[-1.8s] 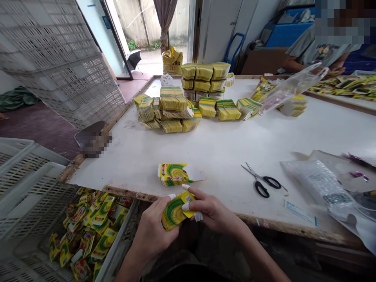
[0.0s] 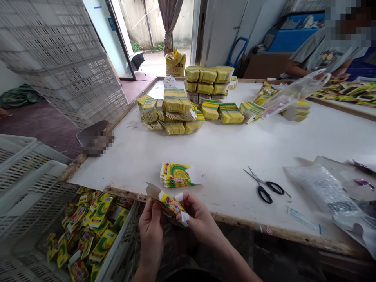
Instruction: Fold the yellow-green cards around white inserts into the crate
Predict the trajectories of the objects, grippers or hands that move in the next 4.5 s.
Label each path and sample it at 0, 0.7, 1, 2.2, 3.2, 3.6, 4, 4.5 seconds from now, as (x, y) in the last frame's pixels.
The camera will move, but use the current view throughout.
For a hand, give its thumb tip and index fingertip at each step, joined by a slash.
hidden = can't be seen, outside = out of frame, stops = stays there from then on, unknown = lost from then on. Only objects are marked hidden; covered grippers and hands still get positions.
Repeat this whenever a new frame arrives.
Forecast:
yellow-green card box: (168, 204) (176, 214) (172, 209) (181, 219) (176, 217) (178, 218) (177, 216) (176, 219)
left hand: (155, 204)/(162, 198) (183, 227)/(172, 199) (182, 214)/(162, 195) (185, 223)/(173, 206) (174, 222)/(172, 202) (176, 225)/(172, 201) (177, 226)/(172, 200) (177, 231)/(171, 202)
right hand: (172, 216)/(175, 207) (189, 217)/(181, 218) (192, 228)/(185, 219) (190, 217)/(184, 209) (189, 217)/(179, 199) (197, 218)/(184, 219) (193, 220)/(185, 220) (189, 225)/(184, 222)

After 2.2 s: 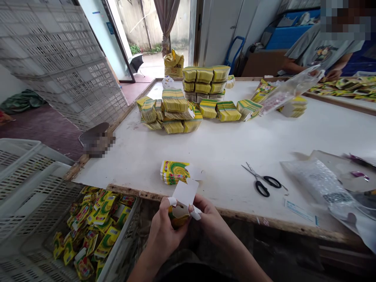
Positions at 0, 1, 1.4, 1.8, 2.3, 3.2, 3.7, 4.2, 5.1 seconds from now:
yellow-green card box: (180, 210) (175, 209) (177, 210) (177, 210) (176, 212) (173, 204) (168, 203) hidden hidden
yellow-green card box: (177, 170) (177, 170) (177, 170) (177, 170) (177, 170) (177, 170) (177, 170) (176, 169) (162, 197)
left hand: (185, 216)/(173, 200) (174, 216)/(172, 196) (176, 217)/(172, 195) (177, 219)/(172, 195) (177, 223)/(171, 196) (169, 202)/(164, 194) (156, 204)/(150, 197) unknown
right hand: (188, 208)/(183, 202) (189, 210)/(178, 192) (196, 211)/(183, 211) (192, 212)/(185, 213) (188, 217)/(184, 214) (188, 211)/(183, 204) (182, 207)/(184, 179) (192, 178)/(185, 168) (170, 209)/(176, 205)

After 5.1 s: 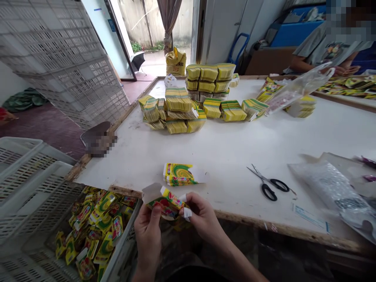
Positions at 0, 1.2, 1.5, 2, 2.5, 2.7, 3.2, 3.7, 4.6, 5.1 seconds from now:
yellow-green card box: (166, 202) (183, 214) (181, 210) (186, 215) (183, 210) (178, 214) (178, 212) hidden hidden hidden
yellow-green card box: (180, 174) (180, 174) (180, 174) (180, 174) (180, 174) (180, 174) (180, 174) (178, 172) (166, 217) (172, 207)
left hand: (158, 208)/(162, 199) (187, 223)/(173, 198) (187, 219)/(167, 194) (187, 225)/(180, 209) (178, 220)/(174, 198) (176, 220)/(174, 201) (176, 220)/(175, 201) (118, 211)/(100, 204) (146, 222)/(163, 204) (183, 213)/(164, 193)
right hand: (174, 215)/(180, 209) (193, 194)/(189, 204) (201, 204)/(188, 206) (185, 206)/(185, 201) (193, 215)/(182, 191) (193, 220)/(178, 196) (183, 224)/(180, 191) (195, 181)/(187, 171) (191, 208)/(185, 214) (188, 216)/(182, 211)

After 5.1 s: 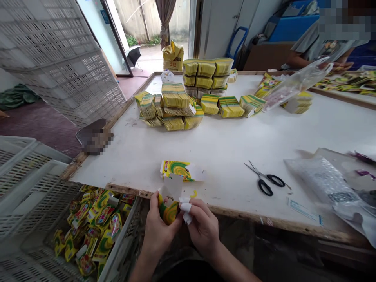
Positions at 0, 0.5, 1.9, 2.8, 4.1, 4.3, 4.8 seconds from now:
yellow-green card box: (170, 204) (179, 219) (187, 205) (181, 199) (177, 206) (177, 206) (173, 207)
left hand: (181, 209)/(162, 189) (184, 223)/(171, 203) (180, 205)/(183, 203) (176, 201)/(175, 196) (176, 217)/(172, 194) (176, 217)/(172, 194) (172, 219)/(169, 195)

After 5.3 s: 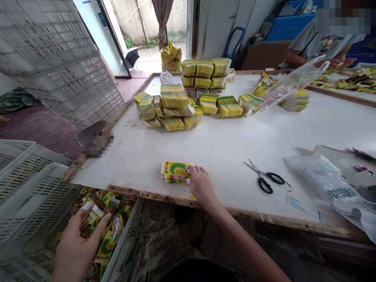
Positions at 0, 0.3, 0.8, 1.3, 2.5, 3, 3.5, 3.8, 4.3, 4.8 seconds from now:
yellow-green card box: (177, 170) (174, 174) (152, 212) (170, 236) (178, 210) (183, 214) (182, 211) (186, 214) (182, 209) (181, 214)
right hand: (194, 178)/(186, 169) (188, 188)/(187, 172) (163, 230)/(166, 212) (190, 215)/(184, 225) (194, 218)/(195, 205) (193, 200)/(190, 210) unknown

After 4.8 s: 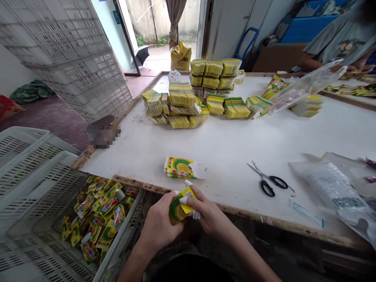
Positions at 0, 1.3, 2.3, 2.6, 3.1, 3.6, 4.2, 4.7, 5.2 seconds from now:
yellow-green card box: (182, 206) (107, 207) hidden hidden hidden hidden hidden hidden hidden
yellow-green card box: (181, 166) (180, 165) (167, 195) (172, 231) (178, 202) (179, 206) (187, 204) (189, 199) (188, 200)
left hand: (179, 218)/(180, 196) (117, 207)/(106, 199) (161, 199)/(160, 191) (170, 236)/(180, 193) (187, 211)/(168, 187) (186, 215)/(172, 196) (182, 206)/(183, 202) (179, 203)/(184, 200) (182, 206)/(184, 199)
right hand: (194, 211)/(181, 200) (195, 175)/(188, 166) (178, 203)/(183, 199) (191, 214)/(184, 220) (191, 209)/(194, 198) (199, 203)/(182, 204) (189, 207)/(187, 203) unknown

